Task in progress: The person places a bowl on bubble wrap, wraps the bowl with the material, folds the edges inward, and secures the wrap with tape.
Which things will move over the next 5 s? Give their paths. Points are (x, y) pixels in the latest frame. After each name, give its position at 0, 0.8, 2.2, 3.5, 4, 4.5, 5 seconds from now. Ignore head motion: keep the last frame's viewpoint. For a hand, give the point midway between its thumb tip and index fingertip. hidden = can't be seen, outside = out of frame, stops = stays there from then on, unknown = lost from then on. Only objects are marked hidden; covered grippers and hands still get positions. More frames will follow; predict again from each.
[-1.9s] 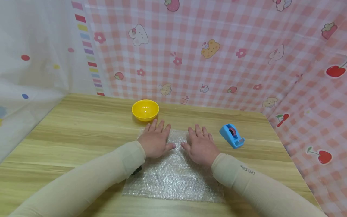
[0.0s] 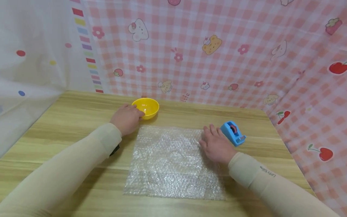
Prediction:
yellow plastic bowl: (146, 108) (158, 118) (181, 149) stops
left hand: (142, 119) (151, 131) (168, 158) (168, 161) stops
right hand: (200, 132) (201, 132) (202, 134) (202, 133) (203, 129) (201, 132) (193, 134)

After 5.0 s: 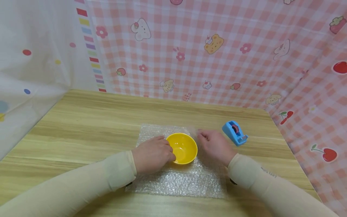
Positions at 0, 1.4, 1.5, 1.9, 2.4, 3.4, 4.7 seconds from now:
left hand: (168, 159) (169, 159) (169, 159) (170, 159) (172, 153) (143, 132) (142, 133)
right hand: (194, 133) (179, 142) stops

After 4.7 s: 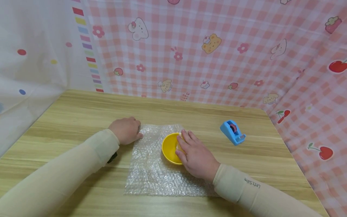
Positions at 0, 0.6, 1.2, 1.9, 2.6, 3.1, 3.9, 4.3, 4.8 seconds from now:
left hand: (140, 134) (141, 132) (142, 132) (145, 132) (148, 131) (153, 131) (159, 134) (163, 137) (167, 139)

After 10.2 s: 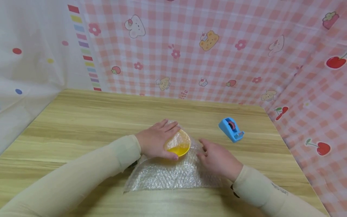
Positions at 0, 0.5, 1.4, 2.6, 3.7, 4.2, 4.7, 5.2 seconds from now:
clear bubble wrap sheet: (173, 160) (173, 160) (173, 160) (170, 160) (166, 159) stops
right hand: (196, 145) (205, 163) (208, 162) (199, 149) (190, 141) (188, 142) (184, 144) (182, 141)

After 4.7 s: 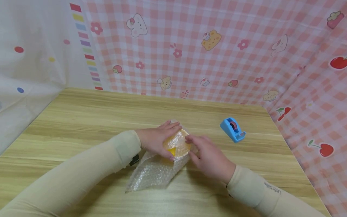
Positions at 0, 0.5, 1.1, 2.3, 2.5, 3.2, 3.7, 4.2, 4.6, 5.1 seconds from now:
clear bubble wrap sheet: (166, 159) (166, 158) (166, 158) (166, 158) (166, 158) (164, 158) (163, 157) (162, 154) stops
left hand: (177, 141) (177, 141) (177, 141) (177, 140) (177, 140) (173, 138) (172, 136) (159, 139) (154, 141) (152, 142)
right hand: (186, 144) (184, 141) (182, 140) (181, 131) (180, 130) (178, 130) (174, 129) stops

